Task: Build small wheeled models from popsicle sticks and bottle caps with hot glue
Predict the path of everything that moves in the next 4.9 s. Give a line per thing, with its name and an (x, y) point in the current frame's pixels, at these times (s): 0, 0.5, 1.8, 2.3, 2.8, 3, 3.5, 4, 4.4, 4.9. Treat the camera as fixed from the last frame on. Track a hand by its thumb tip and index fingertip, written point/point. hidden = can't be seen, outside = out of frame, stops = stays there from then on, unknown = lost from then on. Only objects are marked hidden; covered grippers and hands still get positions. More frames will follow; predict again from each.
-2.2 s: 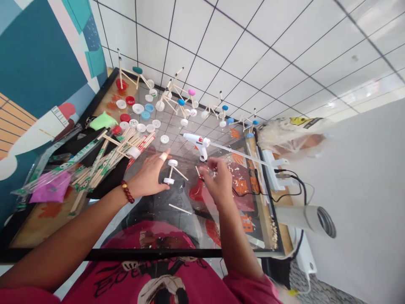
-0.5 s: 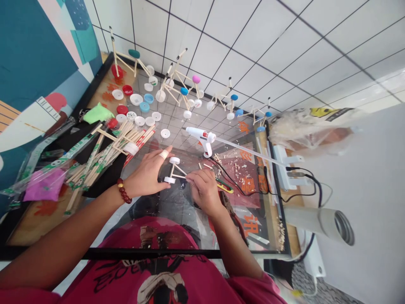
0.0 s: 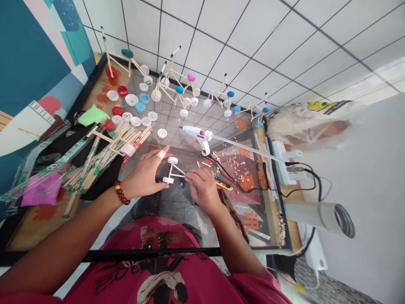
left hand: (168, 183)/(171, 146) (167, 182)/(172, 147) (167, 182)/(173, 147) (166, 184)/(172, 146) (167, 187)/(172, 147) (167, 189)/(171, 148) (146, 175)/(155, 168) (219, 241)/(211, 228) (218, 216)/(210, 208) (216, 219)/(209, 212)
right hand: (189, 179)/(184, 177) (194, 181)/(194, 176) (197, 177)/(192, 176) (200, 174)/(194, 170) (202, 172)/(197, 161) (203, 172)/(199, 158) (203, 173)/(201, 160) (205, 172)/(206, 162) (204, 175)/(216, 164) (202, 178)/(213, 167)

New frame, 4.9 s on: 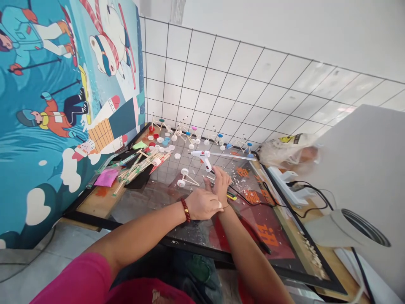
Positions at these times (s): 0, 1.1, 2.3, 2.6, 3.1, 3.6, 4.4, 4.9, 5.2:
stick fork with white bottle-cap wheel: (151, 158) (151, 158) (151, 158) (151, 158) (154, 157) (180, 170) (191, 187) (186, 191) (179, 189)
left hand: (222, 208)/(217, 207) (220, 207)/(216, 207) (131, 160)/(128, 160) (146, 157)/(138, 160) (160, 163)/(154, 159) (183, 190)/(191, 181) (180, 168)/(180, 151) (194, 177)/(190, 178) (191, 172)/(186, 172)
right hand: (207, 178)/(213, 166) (207, 176)/(211, 166) (216, 174)/(212, 173) (208, 177)/(205, 177) (204, 179)/(201, 179) (199, 179)/(196, 174) (197, 189)/(190, 190) (190, 198)/(186, 196) (187, 199)/(184, 197)

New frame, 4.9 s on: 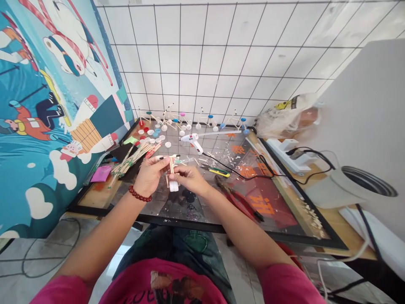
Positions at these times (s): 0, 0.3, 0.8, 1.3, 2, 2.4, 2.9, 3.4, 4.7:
stick fork with white bottle-cap wheel: (172, 175) (165, 173) (167, 170) (181, 152) (173, 158) (191, 146) (191, 148) (171, 161) (157, 167)
left hand: (171, 158)/(169, 161) (167, 154)/(165, 156) (174, 168)/(171, 168) (161, 154)/(161, 151) (175, 162)/(179, 153) (162, 159)/(162, 153) (137, 146)/(137, 147) (155, 150)/(154, 146) (164, 160)/(164, 161)
right hand: (169, 178)/(169, 178) (167, 180)/(168, 180) (169, 175)/(169, 177) (182, 160)/(182, 162) (175, 170)/(177, 159) (194, 153)/(191, 156) (194, 153)/(192, 155) (175, 166)/(175, 169) (176, 170)/(177, 154)

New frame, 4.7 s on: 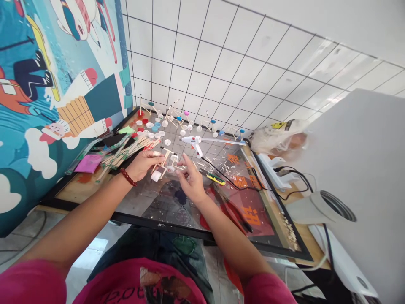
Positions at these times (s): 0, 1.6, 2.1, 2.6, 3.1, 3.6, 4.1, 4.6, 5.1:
stick fork with white bottle-cap wheel: (159, 167) (147, 165) stops
pair of wooden chopsticks: hidden hidden hidden (111, 133) (105, 136) (178, 170) (185, 164) (188, 165) (197, 161)
clear green-printed chopstick wrapper: hidden hidden hidden (111, 131) (105, 136) (174, 170) (179, 167) (177, 167) (179, 164)
right hand: (178, 172)/(181, 155) (191, 165)/(191, 156) (164, 191)/(156, 189) (169, 187)/(162, 185) (168, 187)/(162, 185) (178, 169)/(172, 170) (196, 159)/(188, 162) (178, 168)/(176, 173) (221, 153)/(212, 156)

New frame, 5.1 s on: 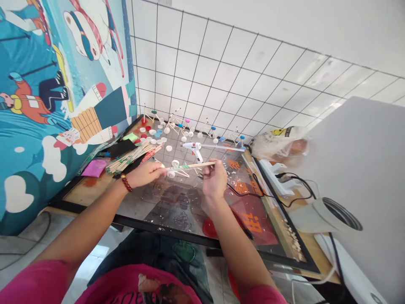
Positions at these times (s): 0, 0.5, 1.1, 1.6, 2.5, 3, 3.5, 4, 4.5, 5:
pair of wooden chopsticks: (196, 165) (191, 167) (175, 191) (175, 192) (173, 195) (179, 204) (173, 202) (170, 201) (170, 207) (168, 211)
clear green-printed chopstick wrapper: (179, 168) (110, 145) hidden hidden hidden hidden hidden hidden hidden hidden
left hand: (163, 168)/(162, 175) (109, 146)/(105, 150) (153, 178)/(153, 163) (144, 176)/(141, 165) (174, 179)/(171, 177) (191, 189)/(188, 189) (185, 191)/(182, 190) (180, 191)/(178, 191) (181, 195)/(180, 192) (182, 197)/(181, 193)
right hand: (219, 158)/(210, 161) (223, 157)/(213, 162) (193, 164)/(187, 172) (193, 165)/(187, 172) (189, 169)/(183, 176) (187, 170)/(182, 176) (178, 179)/(176, 184) (181, 174)/(180, 180) stops

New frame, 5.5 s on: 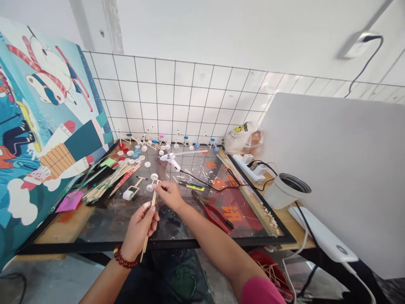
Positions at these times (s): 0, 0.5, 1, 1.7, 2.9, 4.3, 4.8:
pair of wooden chopsticks: (149, 222) (164, 200) (165, 203) (163, 202) (164, 202) (134, 230) (149, 254)
left hand: (157, 207)/(158, 205) (175, 185)/(171, 192) (174, 191)/(172, 198) (170, 189)/(171, 196) (173, 191)/(173, 196) (141, 213)/(148, 216) (158, 237)/(167, 244)
right hand: (153, 186)/(154, 194) (169, 169)/(166, 175) (168, 182)/(169, 188) (169, 182)/(168, 187) (170, 181)/(175, 188) (197, 207)/(203, 208) (208, 210)/(213, 217)

